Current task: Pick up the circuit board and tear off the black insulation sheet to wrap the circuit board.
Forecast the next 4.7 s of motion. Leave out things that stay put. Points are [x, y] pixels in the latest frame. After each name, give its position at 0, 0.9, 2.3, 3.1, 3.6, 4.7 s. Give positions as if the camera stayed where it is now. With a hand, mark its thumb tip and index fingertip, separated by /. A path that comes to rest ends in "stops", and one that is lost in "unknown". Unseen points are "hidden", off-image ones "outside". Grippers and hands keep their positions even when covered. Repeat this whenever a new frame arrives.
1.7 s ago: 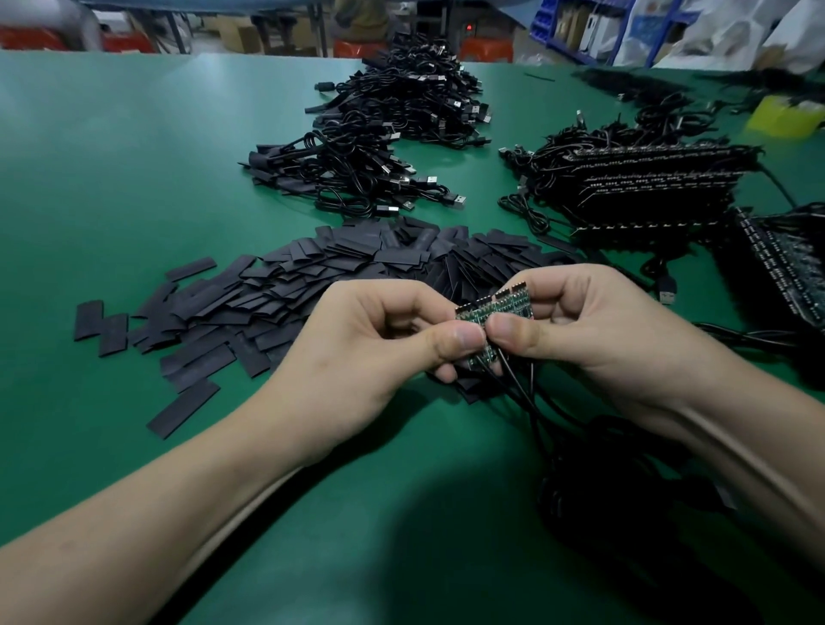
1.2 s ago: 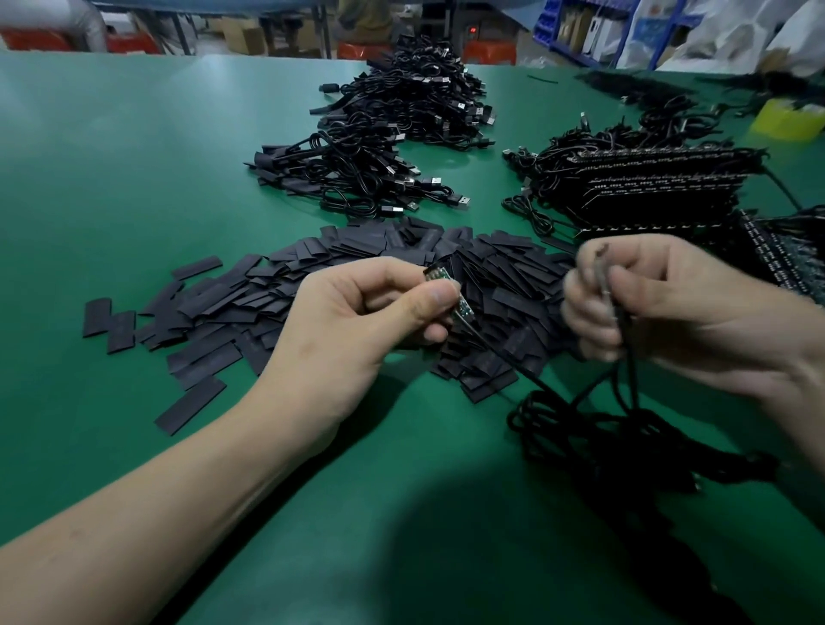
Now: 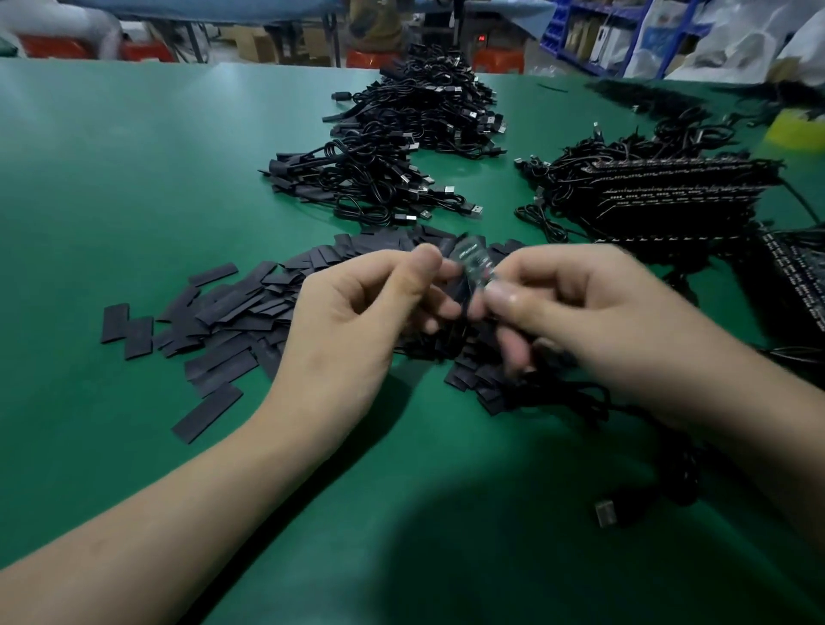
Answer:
small green circuit board with black USB cable: [477, 264] [509, 274] [498, 338] [508, 346] [491, 342] [486, 309]
black insulation sleeve: hidden [485, 313] [461, 340] [475, 349] [475, 342] [465, 314]
left hand: [439, 263]/[455, 286] [469, 322]/[447, 324] [467, 354]/[459, 325] [476, 358]/[477, 328] [484, 349]/[481, 322] [480, 318]/[479, 290]
right hand: [482, 288]/[481, 328] [498, 298]/[510, 341] [509, 323]/[523, 372] [512, 325]/[534, 377] [500, 331]/[502, 370] [515, 316]/[514, 299]

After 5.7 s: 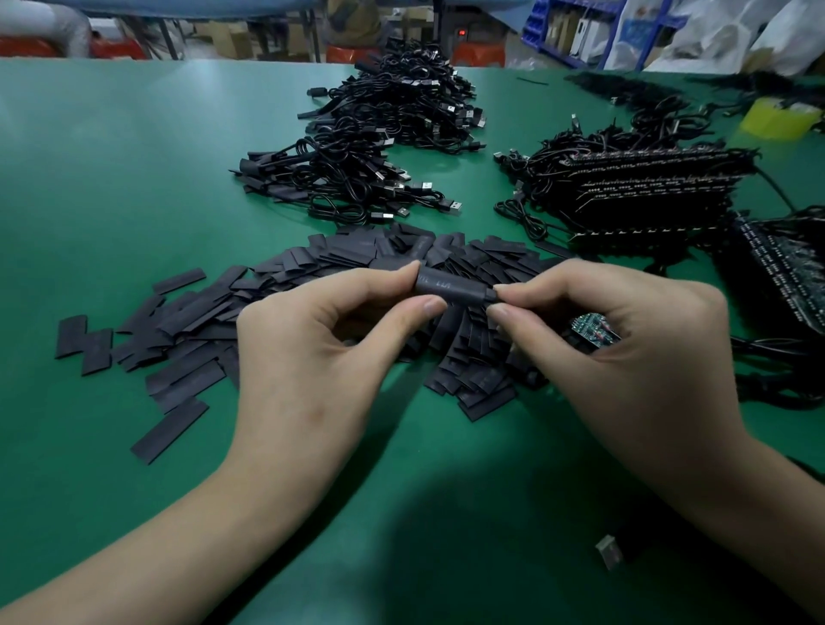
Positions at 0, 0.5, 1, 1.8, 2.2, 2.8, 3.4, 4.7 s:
small green circuit board with black USB cable: [459, 289] [460, 289] [465, 290] [439, 168] [280, 114] hidden hidden hidden
strip of joined green circuit boards with cables: [594, 330] [594, 330] [594, 330] [594, 330] [594, 330] [594, 330] [593, 322] [483, 321]
black insulation sleeve: [451, 287] [454, 289] [460, 289] [433, 167] [273, 116] hidden hidden hidden
left hand: [436, 301]/[424, 264] [446, 315]/[442, 278] [427, 299]/[431, 281] [431, 323]/[442, 328] [427, 322]/[464, 313] [441, 339]/[470, 327] [465, 346]/[474, 344] [467, 359]/[458, 360]
right hand: [506, 301]/[507, 298] [510, 289]/[515, 290] [500, 308]/[500, 322] [471, 184]/[478, 197] [323, 97]/[311, 103] [298, 139]/[306, 131] [589, 345]/[594, 310] [485, 346]/[478, 348]

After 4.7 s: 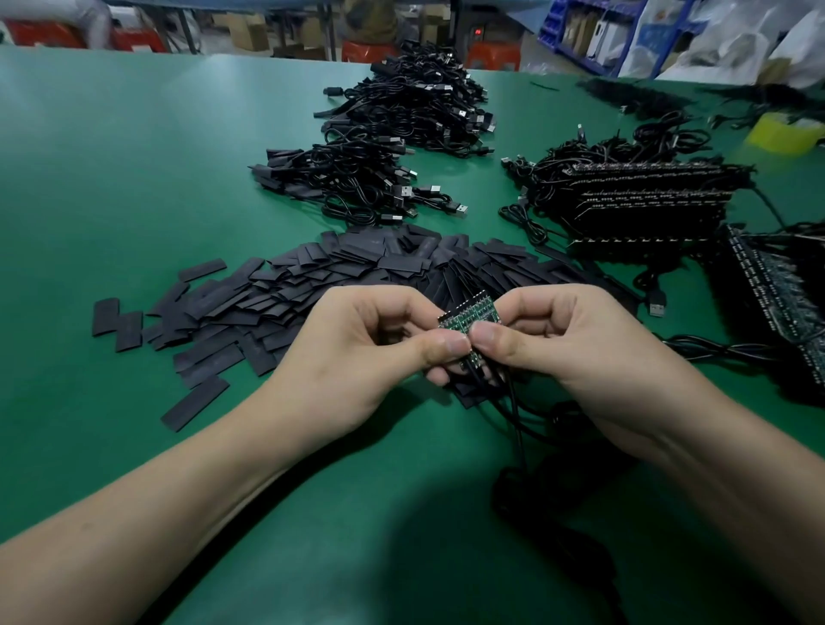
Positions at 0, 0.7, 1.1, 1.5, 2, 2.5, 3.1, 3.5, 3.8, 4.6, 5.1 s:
small green circuit board with black USB cable: [455, 329] [442, 310] [414, 280] [410, 283] [420, 287] [462, 296] [473, 291] [470, 303] [466, 307] [456, 320] [452, 329]
strip of joined green circuit boards with cables: [478, 316] [548, 269] [669, 205] [608, 273] hidden hidden hidden hidden hidden hidden hidden
black insulation sleeve: hidden hidden hidden hidden hidden hidden [420, 309] [429, 325] [433, 333] [415, 318] [415, 325]
left hand: [463, 349]/[455, 350] [448, 316]/[447, 325] [433, 287]/[428, 290] [411, 285]/[420, 290] [429, 287]/[424, 290] [385, 297]/[392, 275] [415, 315]/[435, 292] [433, 324]/[442, 312] [442, 349]/[443, 318] [423, 321]/[417, 302] [425, 336]/[419, 315]
right hand: [478, 337]/[473, 340] [558, 284]/[560, 306] [691, 193]/[655, 218] [626, 289]/[620, 311] [429, 310]/[422, 344] [479, 290]/[470, 344] [473, 297]/[471, 334] [458, 322]/[455, 345] [458, 333]/[464, 349] [470, 310]/[475, 365] [467, 318]/[469, 377]

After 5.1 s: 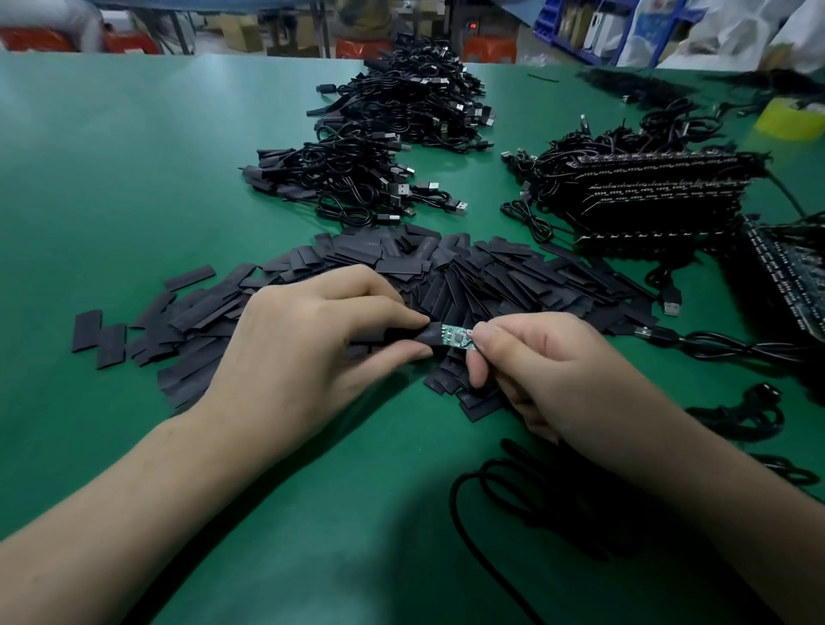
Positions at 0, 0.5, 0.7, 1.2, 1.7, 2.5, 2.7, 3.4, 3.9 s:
small green circuit board with black USB cable: [456, 338] [466, 349] [462, 353] [447, 326] [439, 328] [444, 323] [448, 329] [439, 298] [441, 302]
black insulation sleeve: [416, 335] [439, 350] [442, 354] [423, 326] [420, 326] [426, 321] [432, 328] [435, 296] [437, 299]
left hand: [428, 346]/[420, 323] [442, 354]/[437, 327] [447, 362]/[447, 328] [432, 338]/[430, 309] [438, 337]/[442, 310] [442, 333]/[443, 298] [443, 335]/[449, 302] [436, 309]/[413, 278] [456, 328]/[424, 279]
right hand: [472, 326]/[476, 390] [473, 328]/[486, 391] [468, 333]/[472, 396] [471, 340]/[471, 340] [474, 332]/[472, 330] [480, 326]/[470, 325] [486, 340]/[461, 337] [486, 329]/[459, 322] [479, 331]/[454, 318]

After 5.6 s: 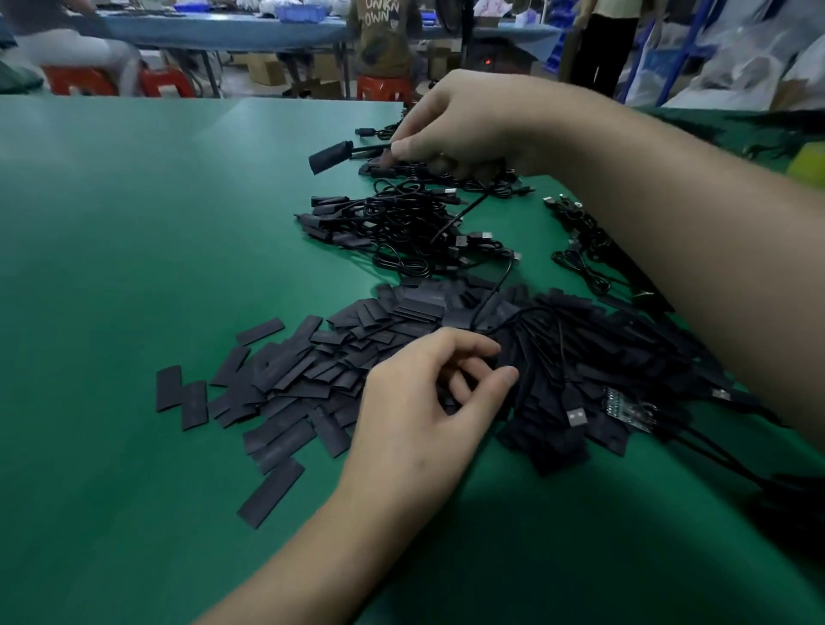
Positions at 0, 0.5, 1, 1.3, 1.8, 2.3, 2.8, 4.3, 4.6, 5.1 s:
small green circuit board with black USB cable: hidden hidden hidden hidden hidden hidden hidden [544, 395] [557, 430] [563, 454]
strip of joined green circuit boards with cables: [629, 410] [629, 410] [629, 410] [629, 410] [629, 410] [629, 410] [629, 410] [534, 377] [540, 414] [545, 437]

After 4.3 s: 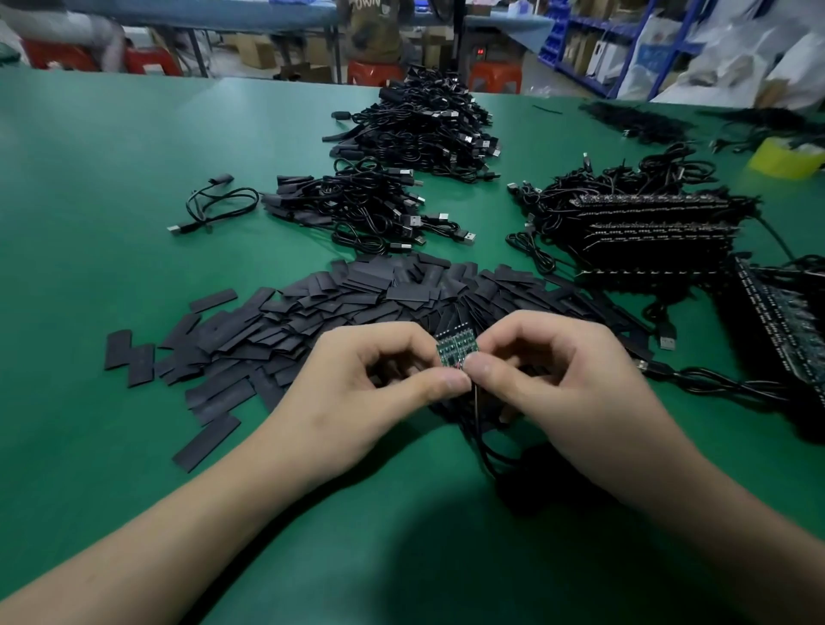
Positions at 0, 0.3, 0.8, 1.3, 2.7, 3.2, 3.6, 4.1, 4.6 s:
small green circuit board with black USB cable: [447, 350] [455, 381] [455, 399] [467, 389] [518, 283] [492, 312] [486, 322] [485, 340] [486, 358]
strip of joined green circuit boards with cables: [463, 344] [465, 377] [467, 398] [496, 374] hidden hidden hidden hidden hidden
black insulation sleeve: hidden hidden hidden hidden hidden [467, 357] [458, 366] [436, 335] [441, 349]
left hand: [472, 384]/[440, 391] [471, 407]/[457, 421] [466, 423]/[466, 432] [475, 407]/[466, 422] [463, 372]/[441, 365] [447, 368]/[446, 360] [474, 381]/[463, 347] [435, 337]/[431, 319] [437, 349]/[434, 330]
right hand: [458, 365]/[470, 374] [473, 403]/[477, 407] [477, 418]/[484, 419] [509, 391]/[525, 401] [522, 307]/[532, 328] [490, 338]/[483, 367] [474, 359]/[488, 396] [504, 350]/[527, 404] [508, 367]/[539, 416]

